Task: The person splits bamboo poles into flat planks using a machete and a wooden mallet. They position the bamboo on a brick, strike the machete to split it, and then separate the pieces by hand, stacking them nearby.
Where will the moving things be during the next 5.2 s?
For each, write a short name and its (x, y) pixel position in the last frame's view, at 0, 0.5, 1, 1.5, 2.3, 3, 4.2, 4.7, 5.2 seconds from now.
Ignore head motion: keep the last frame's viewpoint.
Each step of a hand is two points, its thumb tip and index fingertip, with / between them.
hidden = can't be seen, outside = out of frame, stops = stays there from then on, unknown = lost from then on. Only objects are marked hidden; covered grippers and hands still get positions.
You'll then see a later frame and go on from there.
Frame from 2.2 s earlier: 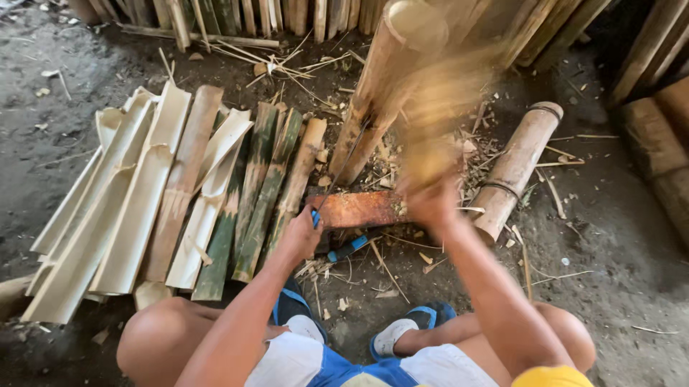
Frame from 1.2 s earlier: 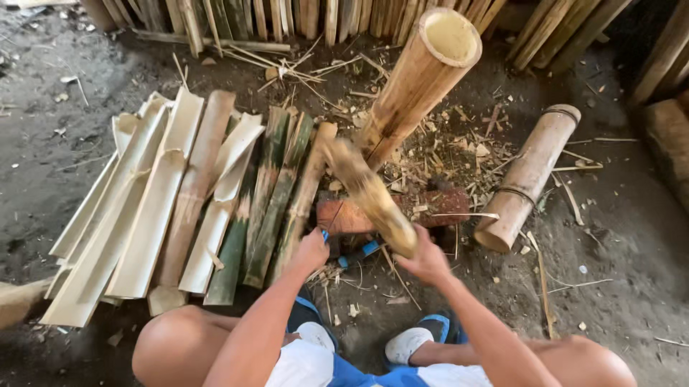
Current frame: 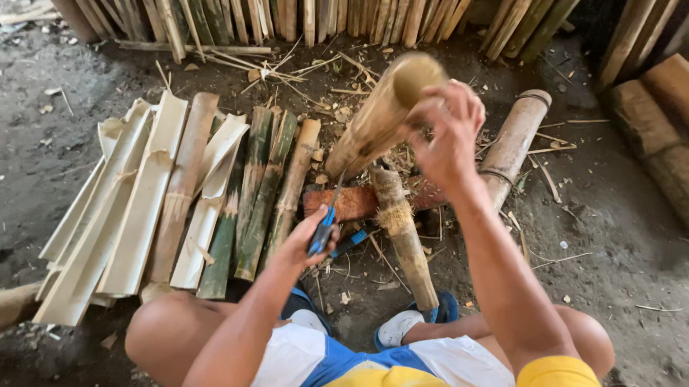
machete with blue handle: (329, 213) (339, 216) (343, 211) (333, 210) (334, 201) (307, 189) (372, 189) stops
tan bamboo pole section: (379, 120) (373, 154) (365, 174) (367, 137) (382, 156) (371, 108) (364, 109) stops
left hand: (323, 204)/(334, 219) (331, 205)/(344, 215) (336, 194)/(347, 199) (328, 205)/(340, 211) (338, 194)/(352, 203) (320, 208)/(323, 205) (374, 249)/(379, 241) stops
right hand: (406, 128)/(411, 118) (376, 186)/(382, 181) (377, 204)/(377, 202) (390, 166)/(386, 167) (394, 168)/(402, 176) (372, 92)/(386, 88) (402, 82)/(397, 57) (400, 83)/(397, 62) (436, 125)/(427, 123)

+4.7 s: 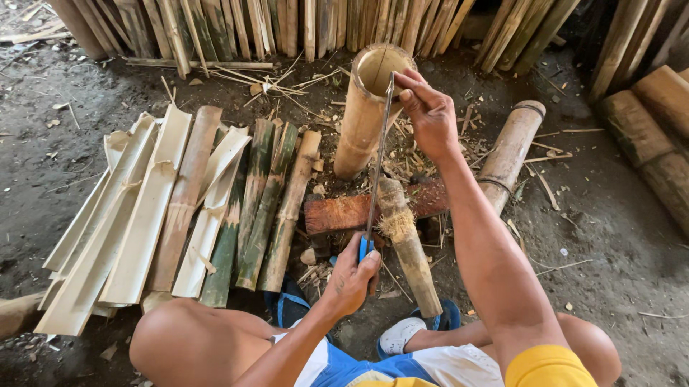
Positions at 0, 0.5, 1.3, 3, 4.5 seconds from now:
machete with blue handle: (375, 191) (373, 190) (373, 178) (338, 208) (372, 231)
frayed wooden mallet: (405, 241) (405, 241) (559, 73) (342, 150) (427, 258)
tan bamboo pole section: (366, 116) (366, 115) (366, 115) (369, 82) (374, 100)
left hand: (377, 254)/(378, 250) (376, 252)/(380, 247) (377, 237)/(382, 231) (340, 238)/(328, 227) (363, 97)/(373, 56)
right hand: (400, 92)/(397, 73) (437, 132)/(428, 131) (491, 170)/(574, 113) (393, 201)/(405, 159) (372, 263)/(379, 243)

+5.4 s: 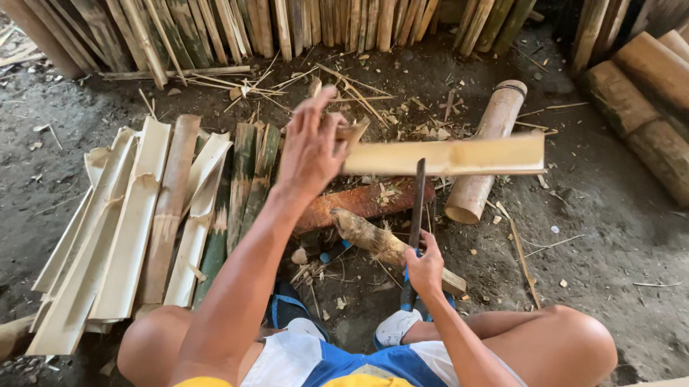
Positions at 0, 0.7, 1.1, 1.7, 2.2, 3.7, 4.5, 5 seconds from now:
machete with blue handle: (416, 228) (374, 205) (365, 202) (366, 197) (360, 191) (350, 195) (319, 196) (320, 195)
frayed wooden mallet: (390, 247) (390, 247) (390, 247) (390, 247) (390, 247) (319, 95) (323, 118) (476, 38)
tan bamboo pole section: (340, 131) (327, 134) (332, 131) (331, 129) (318, 133) (318, 133) (346, 91) (361, 102)
left hand: (355, 131)/(339, 121) (334, 118)/(323, 103) (330, 120)/(331, 104) (338, 118)/(322, 92) (365, 266)/(373, 248) (370, 253)/(373, 246) (318, 226)/(308, 215) (320, 213)/(309, 202)
right hand: (407, 250)/(416, 231) (384, 262)/(385, 231) (379, 265)/(380, 235) (376, 253)/(377, 222) (363, 237)/(370, 210) (416, 155)/(415, 82) (378, 184)/(388, 126) (446, 131)/(507, 63)

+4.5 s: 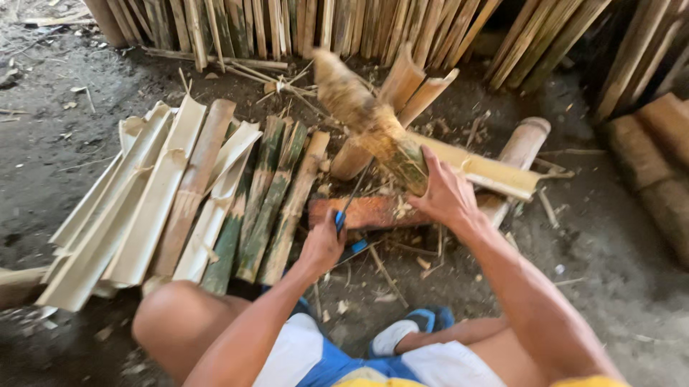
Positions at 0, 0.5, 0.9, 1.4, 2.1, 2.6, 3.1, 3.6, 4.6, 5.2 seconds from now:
machete with blue handle: (349, 202) (349, 201) (352, 205) (368, 212) (349, 219) (368, 219) (371, 234) (398, 239) (352, 249) (352, 249)
frayed wooden mallet: (377, 129) (545, 79) (395, 143) (406, 145) (407, 156) (423, 227) (420, 233) stops
tan bamboo pole section: (396, 108) (407, 120) (412, 95) (429, 116) (421, 97) (418, 124) (432, 159) (433, 156) (391, 227) (351, 213)
left hand: (343, 231)/(335, 218) (347, 218)/(337, 206) (357, 217)/(348, 207) (363, 226)/(355, 218) (352, 235)/(341, 224) (359, 248)/(350, 239) (355, 281)/(346, 269) (399, 290)/(388, 295) (367, 220)/(386, 223) (351, 240)/(352, 227)
right hand: (410, 199)/(429, 147) (490, 159)/(559, 106) (410, 208)/(435, 156) (423, 210)/(446, 160) (409, 217)/(438, 177) (401, 256)/(423, 250) (462, 153)/(484, 150) (468, 125)/(487, 139) (432, 248)/(440, 223) (395, 270)/(385, 273)

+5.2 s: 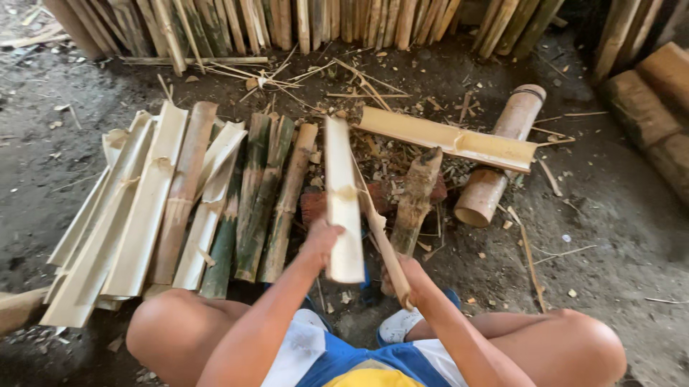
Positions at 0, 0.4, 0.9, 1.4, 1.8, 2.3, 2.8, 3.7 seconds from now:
tan bamboo pole section: (342, 199) (223, 150) (215, 167) (206, 197) stops
half-round bamboo piece: (450, 140) (450, 140) (450, 140) (450, 140) (450, 140) (448, 133) (397, 136) (366, 102)
narrow split bamboo plank: (379, 231) (350, 191) (243, 198) (246, 206) stops
left hand: (344, 226)/(344, 213) (243, 195)/(235, 187) (215, 243)/(197, 211) (338, 218)/(336, 203) (445, 201)/(443, 194) (439, 203)/(440, 198) (356, 222)/(358, 221) (358, 255)/(352, 260)
right hand: (391, 253)/(382, 257) (369, 240)/(372, 231) (255, 241)/(256, 234) (411, 189)/(407, 183) (500, 196)/(526, 189) (485, 162)/(497, 154) (393, 150)/(406, 135) (369, 94)/(374, 80)

